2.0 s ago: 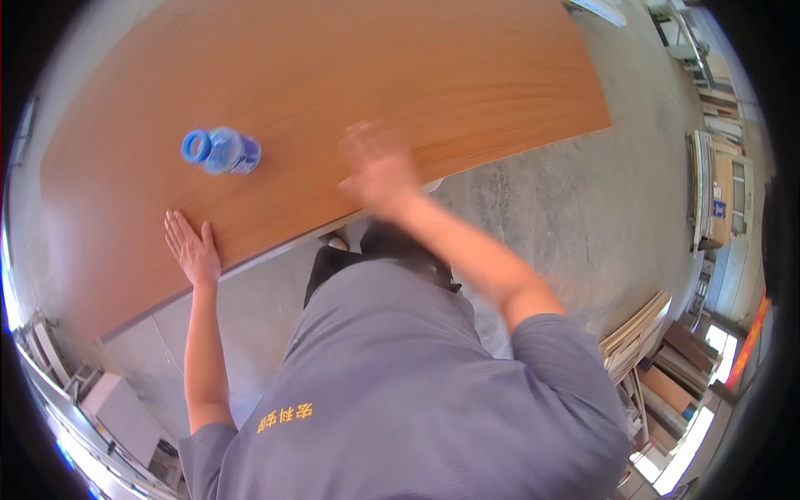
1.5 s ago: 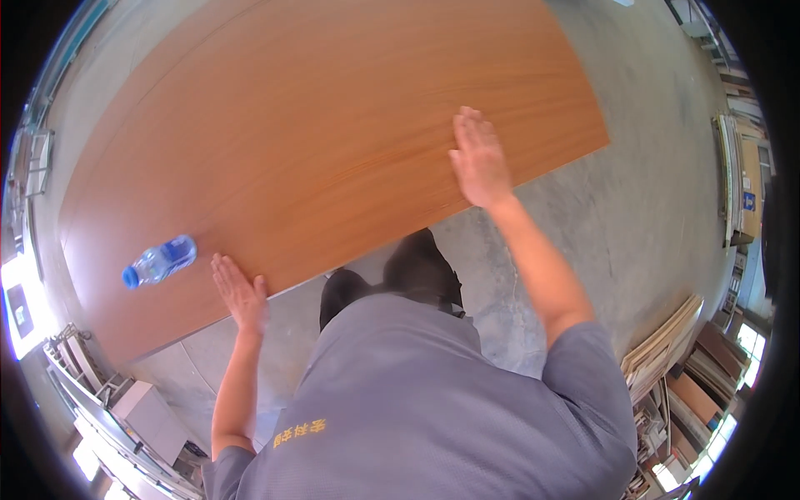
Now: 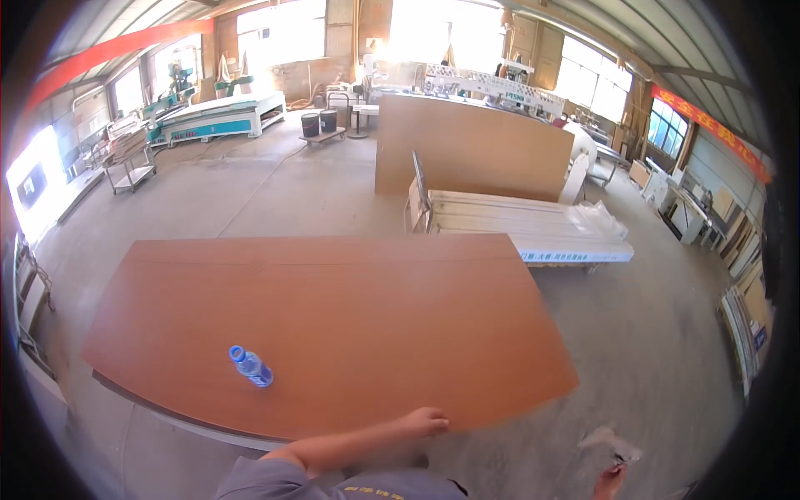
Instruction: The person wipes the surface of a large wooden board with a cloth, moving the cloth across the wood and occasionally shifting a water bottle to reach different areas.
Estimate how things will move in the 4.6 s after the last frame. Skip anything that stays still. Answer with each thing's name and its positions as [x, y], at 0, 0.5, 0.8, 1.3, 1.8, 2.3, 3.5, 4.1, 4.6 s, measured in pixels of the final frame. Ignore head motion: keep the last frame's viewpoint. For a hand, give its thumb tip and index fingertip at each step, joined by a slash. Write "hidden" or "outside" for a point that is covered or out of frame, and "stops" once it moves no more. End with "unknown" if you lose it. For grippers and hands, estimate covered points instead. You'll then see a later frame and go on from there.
gray-beige wiping cloth: [610, 446] [533, 402] [484, 406] [447, 394] [470, 389] [562, 391] [404, 164] [430, 136] [432, 194]
left hand: [447, 430]/[448, 431] [506, 401]/[503, 377] [477, 410]/[485, 403] [445, 361]/[450, 371] [460, 384]/[462, 377] [548, 365]/[551, 350] [394, 134]/[394, 133] [385, 114]/[381, 101] [391, 230]/[400, 223]
right hand: [585, 461]/[588, 457] [551, 413]/[548, 405] [519, 388]/[516, 381] [478, 390]/[469, 370] [497, 385]/[493, 379] [599, 388]/[595, 390] [446, 172]/[443, 163] [484, 112]/[479, 113] [490, 227]/[475, 221]

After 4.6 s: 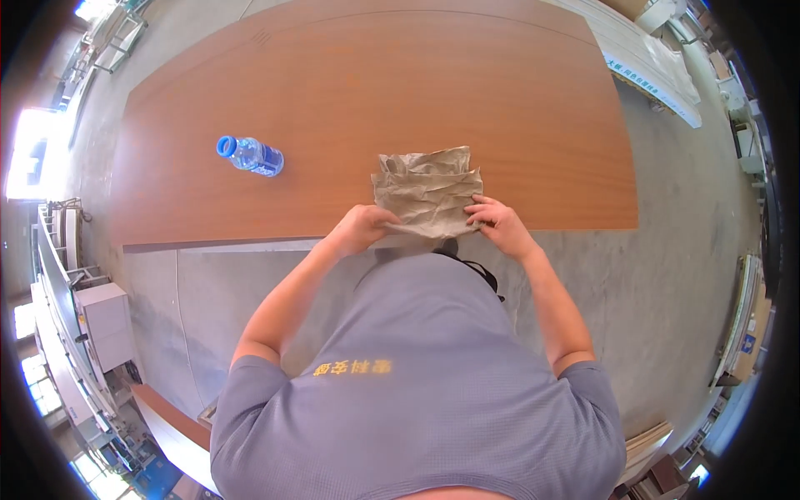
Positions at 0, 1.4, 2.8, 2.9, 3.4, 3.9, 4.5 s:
clear plastic bottle with blue label: [252, 156] [252, 156] [425, 117] [407, 111] [376, 81] [390, 83] [390, 83]
gray-beige wiping cloth: [428, 194] [439, 189] [477, 120] [459, 100] [418, 65] [379, 36] [357, 109]
left hand: [387, 230]/[396, 223] [448, 153]/[460, 124] [306, 173]/[304, 165] stops
right hand: [485, 226]/[471, 220] [468, 194]/[476, 155] [483, 80]/[479, 98] [452, 63]/[461, 82] [371, 51]/[389, 53] [367, 38]/[385, 39] [336, 126]/[345, 99]

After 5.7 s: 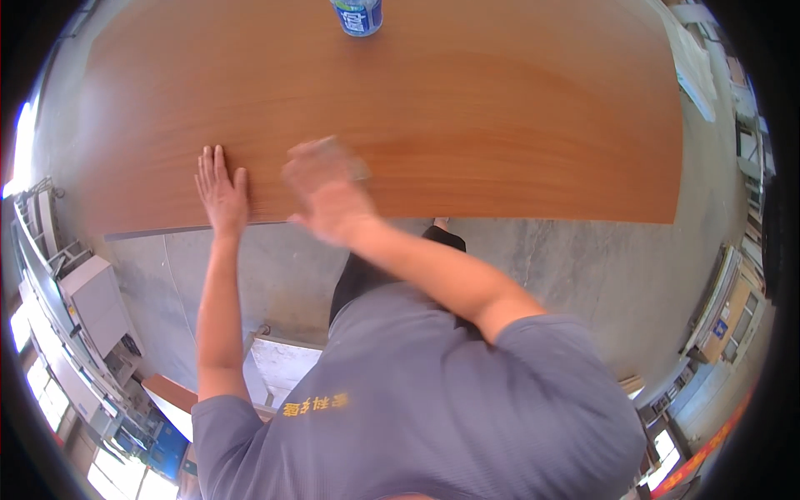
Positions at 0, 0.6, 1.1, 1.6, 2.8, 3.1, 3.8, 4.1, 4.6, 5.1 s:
gray-beige wiping cloth: [332, 165] [332, 189] [521, 180] [544, 178] [530, 174] [529, 177] [290, 155] [480, 121] [423, 117] [162, 213]
left hand: [237, 168]/[216, 146] [167, 177]/[148, 166] [198, 157]/[174, 143] unknown
right hand: [294, 217]/[292, 168] [294, 234]/[297, 180] [498, 190]/[507, 149] [518, 190]/[531, 146] [505, 192]/[518, 137] [501, 199]/[518, 138] [258, 209]/[258, 152] [449, 136]/[484, 98] [407, 138]/[421, 91] [163, 256]/[143, 231]

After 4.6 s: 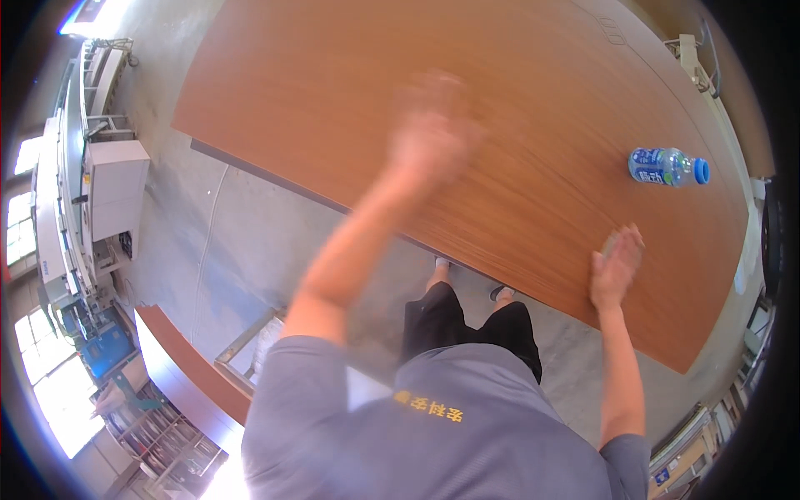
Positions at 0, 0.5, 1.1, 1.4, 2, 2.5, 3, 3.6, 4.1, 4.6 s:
gray-beige wiping cloth: [616, 246] [315, 167] [604, 252] [686, 314] [675, 347] [672, 346] [665, 345] [668, 346] [668, 347] [655, 328]
left hand: [468, 134]/[461, 102] [224, 116]/[194, 126] [460, 195]/[452, 147] [593, 269]/[608, 230] [676, 208]/[686, 185] [668, 255]/[679, 235] stops
right hand: [596, 252]/[625, 228] [285, 215]/[274, 172] [575, 262]/[601, 227] [678, 307]/[694, 303] [670, 337]/[683, 339] [667, 339]/[677, 332] [659, 344]/[678, 333] [663, 344]/[679, 331] [663, 345]/[679, 330] [649, 325]/[666, 315]

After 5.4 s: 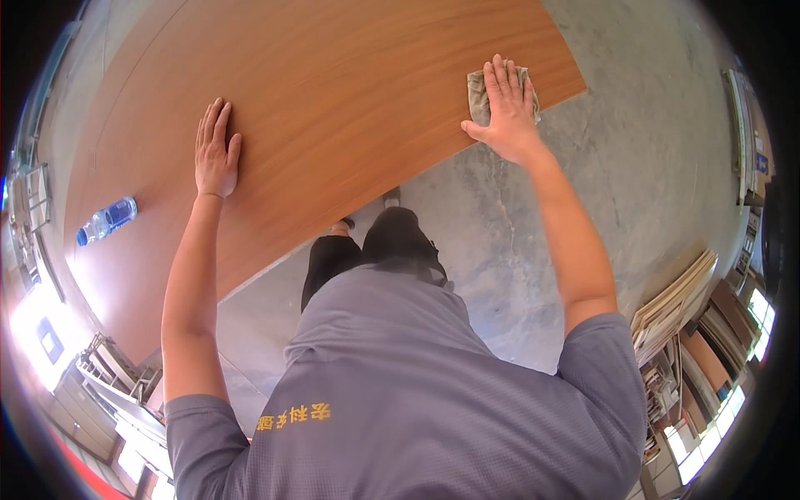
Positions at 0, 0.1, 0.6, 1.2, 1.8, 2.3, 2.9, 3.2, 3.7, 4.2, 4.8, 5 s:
gray-beige wiping cloth: [501, 97] [491, 102] [436, 130] [362, 174] [541, 85] [513, 102] [367, 168] [417, 134] [222, 223] [453, 19] [541, 30] [462, 30]

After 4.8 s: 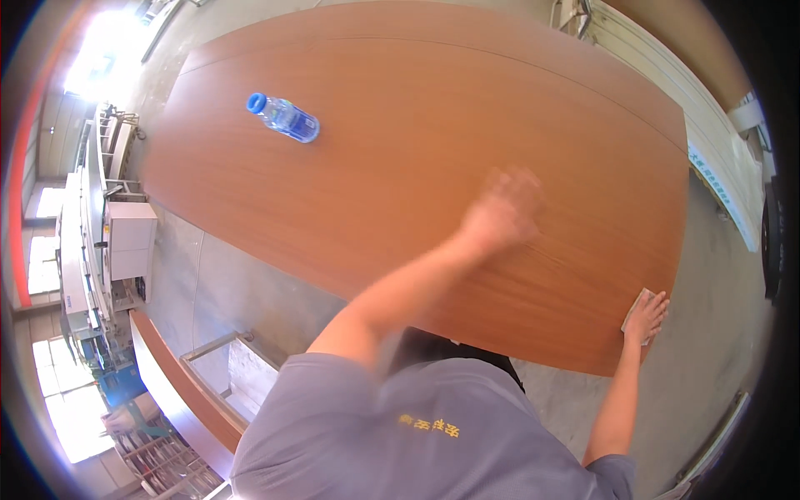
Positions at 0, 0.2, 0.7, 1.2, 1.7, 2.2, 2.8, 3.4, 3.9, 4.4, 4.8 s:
clear plastic bottle with blue label: [285, 117] [285, 117] [284, 121] [280, 129] [281, 129] [316, 114] [314, 113] [289, 122] [325, 105] [294, 114] [287, 108]
gray-beige wiping cloth: [642, 314] [611, 290] [375, 101] [438, 64] hidden hidden [713, 301] [604, 271] [408, 227] [651, 309] [523, 293]
left hand: [521, 234]/[529, 200] [393, 197]/[366, 163] [318, 134]/[279, 128] [305, 135]/[281, 129] [321, 127]/[299, 119] [333, 125]/[307, 117] [326, 124]/[299, 116] [313, 127]/[285, 119] [351, 112]/[320, 103] [322, 118]/[292, 109] [316, 112]/[295, 104]
right hand: [644, 292]/[663, 290] [598, 278]/[620, 262] [340, 119]/[349, 86] [409, 69]/[422, 42] [699, 221]/[699, 222] [484, 89]/[485, 91] [717, 276]/[714, 268] [640, 271]/[638, 267] [388, 248]/[384, 222] [647, 323]/[646, 314] [513, 311]/[525, 286]

